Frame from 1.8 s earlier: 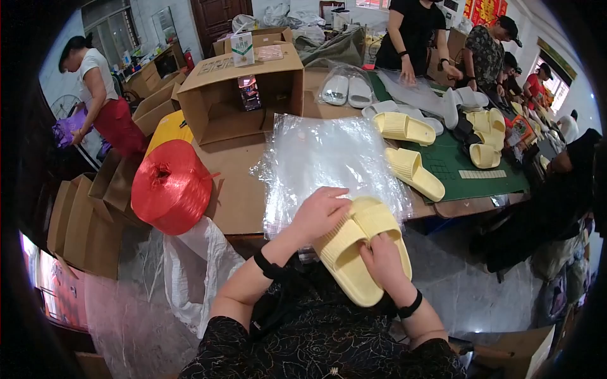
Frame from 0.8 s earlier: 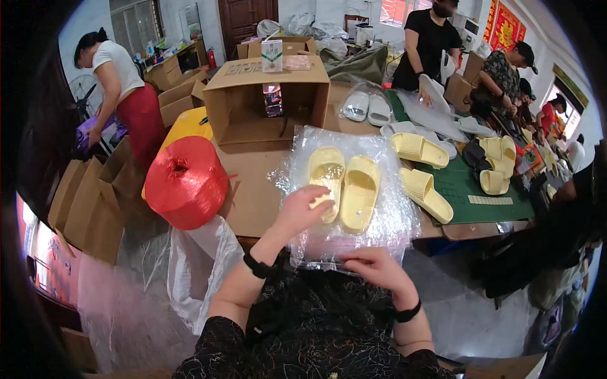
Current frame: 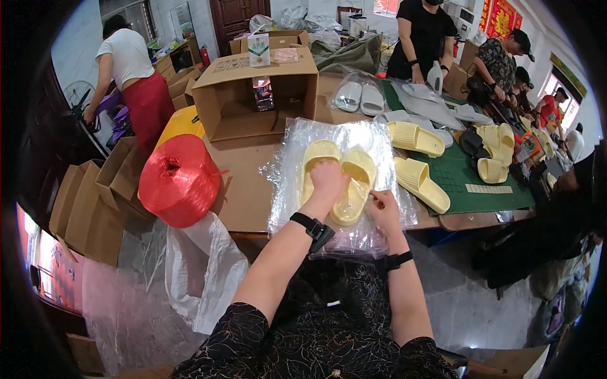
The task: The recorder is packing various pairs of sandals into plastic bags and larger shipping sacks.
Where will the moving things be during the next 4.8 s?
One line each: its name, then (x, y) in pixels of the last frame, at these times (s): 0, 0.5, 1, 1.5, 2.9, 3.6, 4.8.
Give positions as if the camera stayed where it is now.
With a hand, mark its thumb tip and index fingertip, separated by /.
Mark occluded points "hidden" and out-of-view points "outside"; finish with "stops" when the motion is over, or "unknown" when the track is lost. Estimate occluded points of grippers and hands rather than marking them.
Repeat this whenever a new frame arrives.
pair of yellow sandals: (338, 182) (330, 182) (168, 253) (219, 293) (217, 285) stops
clear plastic bag: (339, 191) (332, 189) (168, 260) (218, 300) hidden hidden hidden
pair of yellow sandals: (418, 161) (418, 161) (418, 161) (418, 161) (418, 156) (440, 161) (354, 190)
left hand: (351, 178)/(332, 172) (330, 169)/(323, 171) (174, 246)/(180, 236) (202, 277)/(208, 275) (339, 217)/(340, 197) (337, 218)/(338, 197) (334, 216)/(334, 199)
right hand: (370, 200)/(371, 192) (365, 201)/(367, 195) (370, 196)/(373, 191) (373, 199)/(375, 193) (425, 168)/(429, 150) (450, 157)/(454, 153) (355, 193)/(364, 188)

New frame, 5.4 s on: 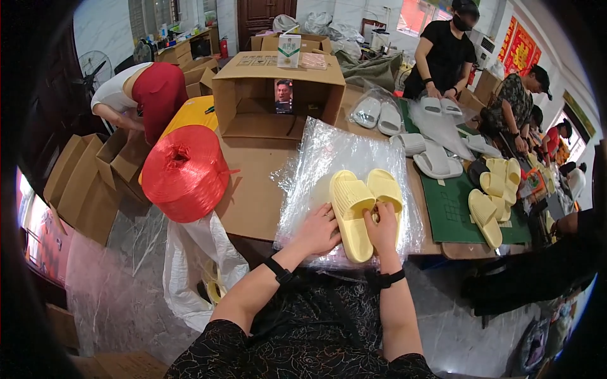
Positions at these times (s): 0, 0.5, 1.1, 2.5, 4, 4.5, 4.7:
pair of yellow sandals: (365, 209) (365, 209) (364, 210) (398, 260) (346, 196) stops
clear plastic bag: (348, 192) (348, 192) (348, 192) (345, 197) (348, 209) stops
right hand: (366, 212)/(375, 204) (366, 212)/(375, 203) (366, 212)/(375, 203) (406, 272)/(410, 259) (354, 272)/(350, 260) (386, 221)/(384, 210) (382, 221)/(381, 210)

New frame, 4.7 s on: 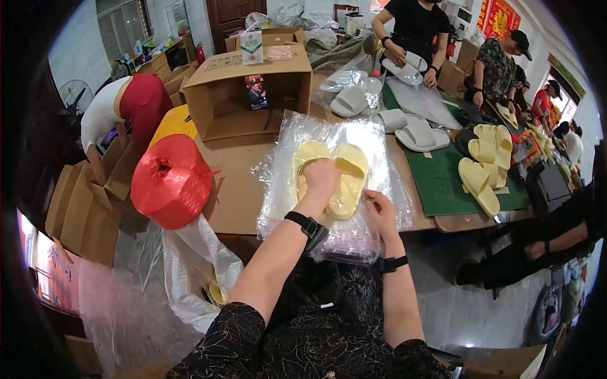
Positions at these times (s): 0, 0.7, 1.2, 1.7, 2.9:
pair of yellow sandals: (331, 179) (265, 182) (204, 287) (195, 263) (220, 286)
clear plastic bag: (333, 191) (258, 211) (206, 300) (199, 274) (218, 288)
left hand: (341, 170)/(326, 173) (241, 185)/(244, 185) (193, 282)/(201, 281) (184, 261)/(185, 266) (246, 298)/(244, 293)

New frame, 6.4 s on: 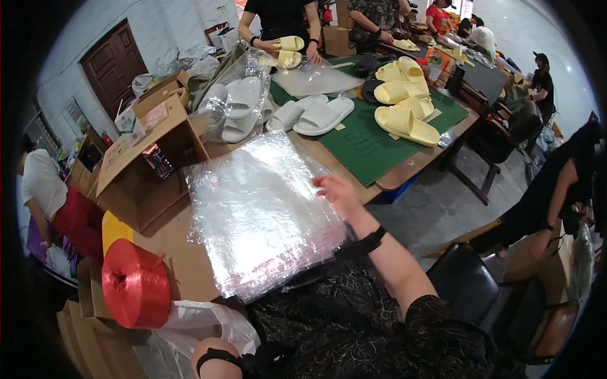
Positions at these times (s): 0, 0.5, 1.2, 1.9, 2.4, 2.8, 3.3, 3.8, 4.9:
pair of yellow sandals: (406, 116) (407, 122) (345, 149) (336, 141) (352, 164) (352, 174) (361, 208) (311, 281) (334, 267)
right hand: (326, 181)/(319, 178) (396, 134)/(408, 123) (352, 176)/(355, 168) (338, 145)/(335, 137) (365, 152)/(362, 144) (361, 165)/(360, 161) (370, 192)/(361, 177) (339, 266)/(332, 255) (356, 255)/(356, 247)

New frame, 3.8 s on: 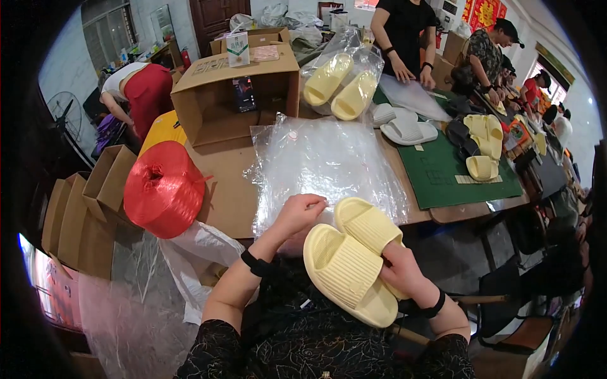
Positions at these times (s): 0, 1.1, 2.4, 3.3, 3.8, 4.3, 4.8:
pair of yellow sandals: (360, 259) (377, 258) (364, 244) (363, 244) (360, 245) (362, 244) (365, 243)
clear plastic bag: (322, 180) (322, 183) (321, 182) (310, 179) (324, 178) (323, 175) (316, 176)
left hand: (324, 205)/(324, 200) (319, 212)/(320, 202) (318, 211)/(323, 207) (306, 200)/(310, 193) (336, 211)/(338, 208) (334, 207)/(326, 204) (327, 213)/(338, 200)
right hand: (374, 261)/(373, 250) (389, 260)/(392, 254) (370, 259)/(376, 251) (375, 253)/(379, 248) (367, 259)/(369, 249) (372, 253)/(377, 247) (375, 255)/(377, 247)

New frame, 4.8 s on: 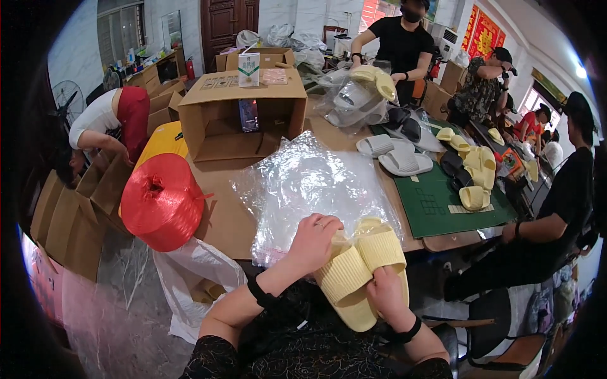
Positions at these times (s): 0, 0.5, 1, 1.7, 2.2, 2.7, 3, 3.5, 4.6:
pair of yellow sandals: (363, 270) (360, 266) (355, 266) (351, 267) (347, 268) (346, 254) (346, 235) (323, 202) (328, 197)
clear plastic bag: (316, 202) (318, 203) (319, 204) (319, 201) (323, 202) (326, 212) (338, 224) (325, 214) (324, 210)
left hand: (326, 240)/(339, 227) (341, 247)/(359, 227) (351, 243)/(366, 220) (341, 253)/(353, 234) (304, 256)/(312, 238) (338, 270)/(352, 253) (340, 280)/(365, 275) (295, 258)/(309, 245) (334, 192)/(325, 193)
right hand: (370, 281)/(373, 274) (361, 282)/(365, 275) (355, 282)/(360, 275) (358, 273)/(362, 268) (352, 276)/(355, 270) (353, 274)/(355, 264) (353, 254)/(358, 246) (323, 218)/(333, 200) (359, 226)/(359, 225)

